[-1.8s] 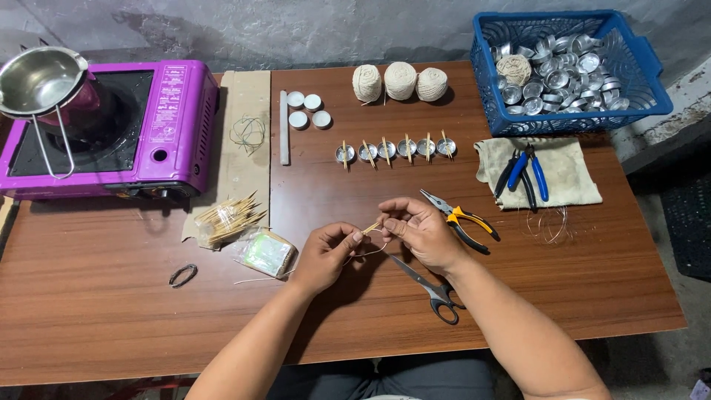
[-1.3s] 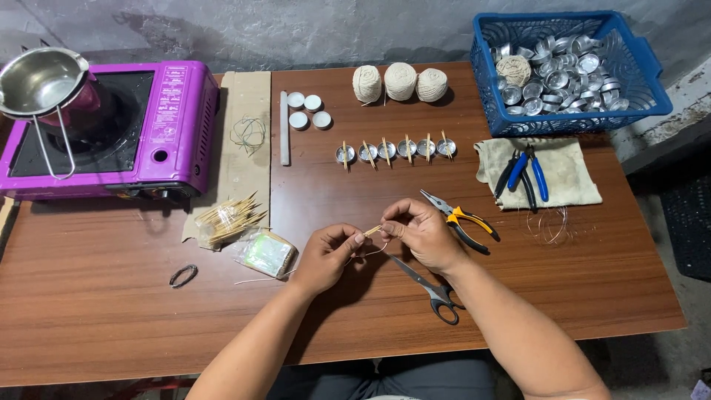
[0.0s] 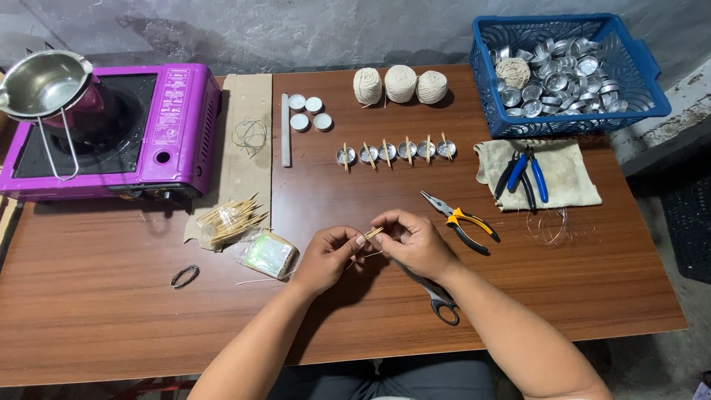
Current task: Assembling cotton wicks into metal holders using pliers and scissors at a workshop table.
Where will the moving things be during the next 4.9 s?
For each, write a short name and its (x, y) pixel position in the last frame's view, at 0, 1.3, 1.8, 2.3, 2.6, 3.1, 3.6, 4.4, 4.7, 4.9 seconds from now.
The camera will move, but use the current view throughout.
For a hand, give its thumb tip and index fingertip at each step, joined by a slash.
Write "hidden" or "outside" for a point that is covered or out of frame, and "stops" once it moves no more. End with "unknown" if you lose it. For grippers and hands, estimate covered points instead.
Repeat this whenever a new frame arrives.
small wooden wick-holder sticks: (368, 236) (371, 241) (373, 240) (372, 242) (371, 240) (361, 233) (358, 231) (353, 232) stops
yellow and black needle-nose pliers: (458, 218) (458, 218) (458, 218) (458, 218) (458, 218) (453, 214) (458, 218) (419, 219) (409, 229) (407, 238)
left hand: (365, 236)/(368, 246) (367, 240)/(368, 249) (370, 244)/(372, 240) (369, 245)/(371, 242) (368, 243)/(372, 241) (361, 238)/(362, 233) (357, 233)/(357, 232) stops
right hand: (376, 240)/(372, 225) (376, 243)/(374, 243) (377, 240)/(375, 242) (376, 241)/(375, 243) (377, 242)/(373, 240) (439, 215)/(438, 196) (453, 238)/(461, 205) (415, 232)/(405, 219) (405, 243)/(391, 233) (408, 251)/(394, 241)

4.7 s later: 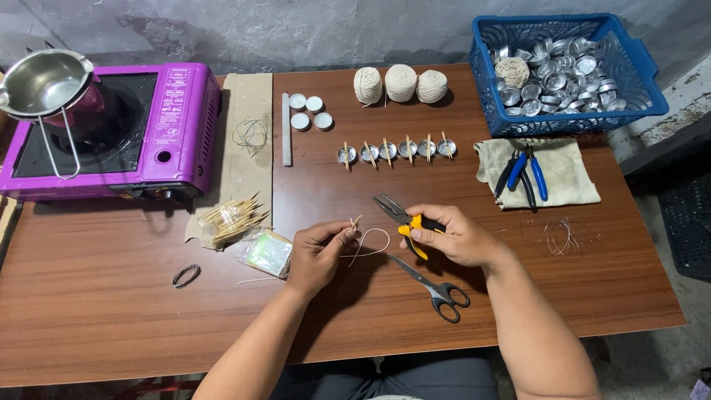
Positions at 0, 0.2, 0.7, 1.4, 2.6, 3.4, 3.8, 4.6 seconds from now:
small wooden wick-holder sticks: (354, 228) (352, 227) (354, 226) (356, 227) (353, 252) (389, 226) (366, 244) (370, 258)
length of white cotton wick: (374, 246) (374, 246) (372, 251) (370, 252) (376, 232) (381, 232) (384, 232) (388, 236)
yellow and black needle-nose pliers: (412, 227) (410, 235) (405, 245) (401, 242) (390, 266) (416, 258) (392, 269) (400, 282)
left hand: (357, 231)/(358, 226) (355, 229)/(358, 226) (355, 230)/(358, 227) (354, 230)/(357, 228) (356, 259)/(355, 256) (397, 244)/(393, 236) (370, 259)/(366, 250) (373, 263)/(372, 257)
right hand: (407, 241)/(394, 231) (410, 249)/(396, 239) (403, 253)/(392, 244) (400, 252)/(389, 240) (378, 271)/(381, 284) (416, 256)/(404, 266) (398, 269)/(386, 283) (407, 285)/(401, 300)

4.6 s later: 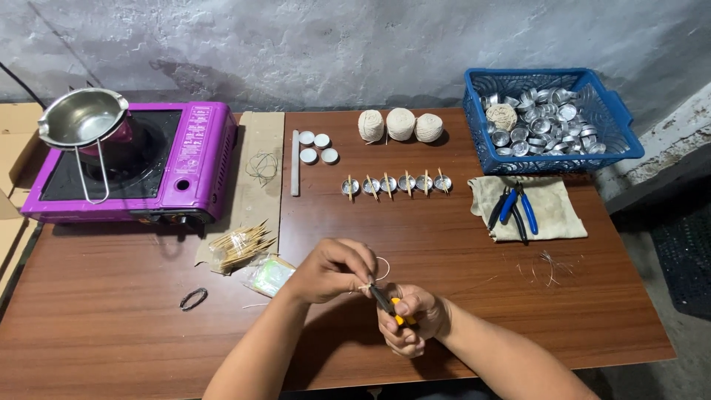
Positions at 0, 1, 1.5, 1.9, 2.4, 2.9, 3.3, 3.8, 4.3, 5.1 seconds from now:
small wooden wick-holder sticks: (368, 286) (354, 247) (367, 239) (356, 256) (356, 265) (347, 272) (346, 249) (363, 245) stops
length of white cotton wick: (384, 266) (356, 278) (361, 282) (360, 281) (355, 285) (377, 262) (359, 283) (359, 284) (360, 283) (372, 278)
yellow and black needle-nose pliers: (396, 310) (389, 273) (392, 268) (384, 284) (383, 290) (379, 297) (385, 280) (390, 271) (389, 273) (414, 235)
left hand: (370, 290)/(370, 285) (356, 258)/(351, 257) (373, 263)/(363, 244) (375, 264)/(353, 257) (343, 248)/(344, 227) (354, 254)/(362, 235) (329, 238)/(338, 236) (371, 258)/(368, 252) (365, 254)/(366, 250) (366, 255)/(363, 250)
right hand: (402, 313)/(396, 328) (388, 271)/(380, 283) (391, 267)/(383, 278) (381, 285)/(374, 297) (380, 292)/(374, 304) (374, 300)/(370, 309) (380, 281)/(375, 291) (385, 271)/(378, 278) (385, 273)/(374, 278) (407, 241)/(408, 226)

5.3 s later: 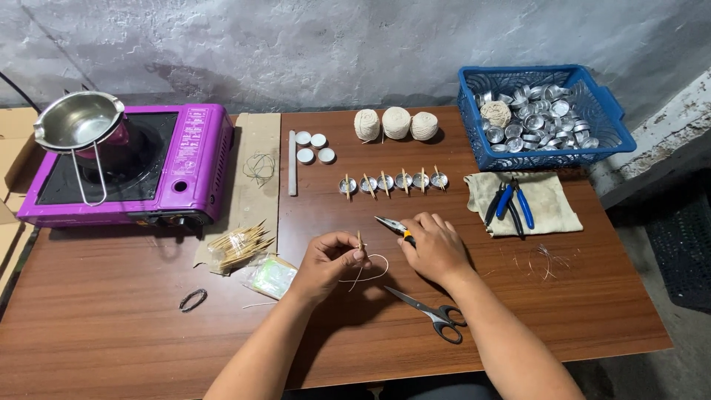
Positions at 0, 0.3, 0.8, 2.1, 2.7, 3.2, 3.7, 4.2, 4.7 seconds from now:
small wooden wick-holder sticks: (360, 244) (363, 250) (374, 256) (377, 251) (368, 239) stops
left hand: (365, 253)/(362, 249) (366, 254)/(363, 252) (378, 260)/(377, 253) (372, 257)/(372, 252) (368, 248)/(367, 236) (370, 251)/(363, 232) (369, 254)/(366, 240) stops
right hand: (403, 242)/(402, 226) (398, 246)/(398, 226) (376, 260)/(372, 247) (386, 248)/(386, 249) (402, 234)/(404, 246) (397, 234)/(394, 228) (551, 79)/(539, 93) (508, 135)/(517, 129) (528, 99)/(541, 86)

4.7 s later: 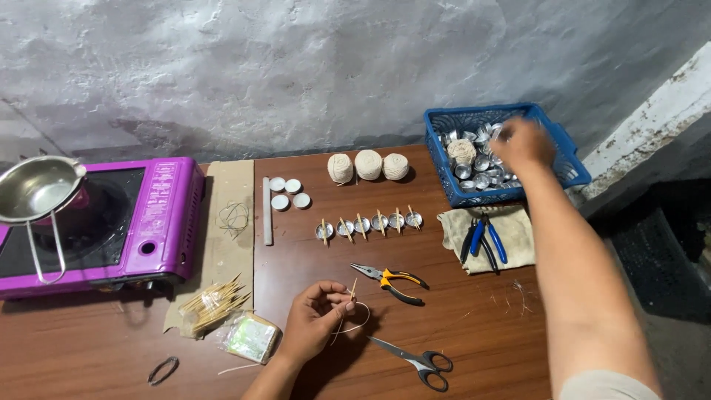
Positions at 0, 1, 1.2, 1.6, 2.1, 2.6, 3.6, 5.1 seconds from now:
small wooden wick-holder sticks: (352, 292) (316, 268) (320, 270) (325, 274) (331, 268) stops
length of white cotton wick: (355, 322) (335, 340) (335, 340) (335, 340) (335, 340) (335, 340) (346, 307) (338, 327)
aluminium tealight cup: (503, 134) (332, 268) stops
left hand: (351, 306)/(347, 292) (323, 279)/(310, 269) (327, 279)/(315, 269) (330, 284)/(320, 271) (315, 283)/(314, 271) (320, 285)/(318, 275) (355, 309)/(354, 306) (320, 282)/(317, 307)
right hand: (492, 141)/(503, 128) (337, 279)/(334, 266) (327, 296)/(324, 288) (330, 295)/(327, 291) (340, 288)/(341, 295) (332, 286)/(336, 299) (357, 300)/(357, 297) (358, 297)/(353, 297)

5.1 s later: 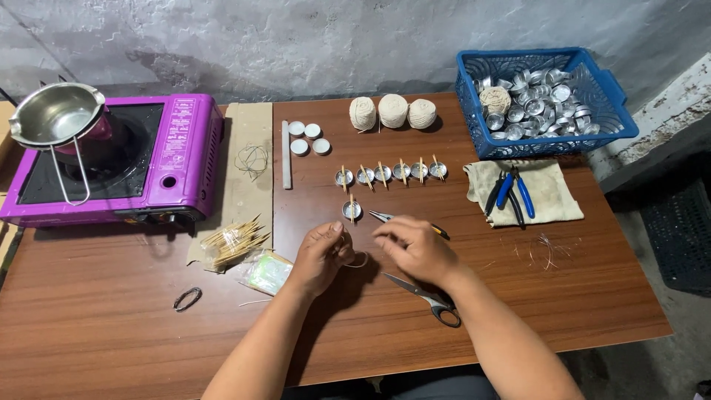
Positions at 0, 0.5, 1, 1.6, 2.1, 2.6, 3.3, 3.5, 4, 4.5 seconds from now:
length of white cotton wick: (358, 262) (358, 252) (360, 250) (371, 245) (372, 245) (373, 247) (379, 255) (381, 257) stops
black-handled scissors: (429, 298) (429, 298) (429, 298) (431, 299) (431, 315) (463, 272) (407, 302) (403, 304) stops
left hand: (341, 221)/(337, 246) (352, 237)/(352, 253) (368, 241)/(370, 234) (368, 245)/(369, 253) (369, 246)/(370, 254) (369, 247)/(370, 255) (377, 257)/(379, 259) (380, 258)/(381, 266) stops
right hand: (378, 238)/(373, 238) (370, 248)/(364, 231) (374, 233)/(371, 236) (448, 317)/(431, 296) (447, 320)/(434, 289) (461, 301)/(446, 272) (405, 331)/(399, 315) (399, 327)/(394, 316) stops

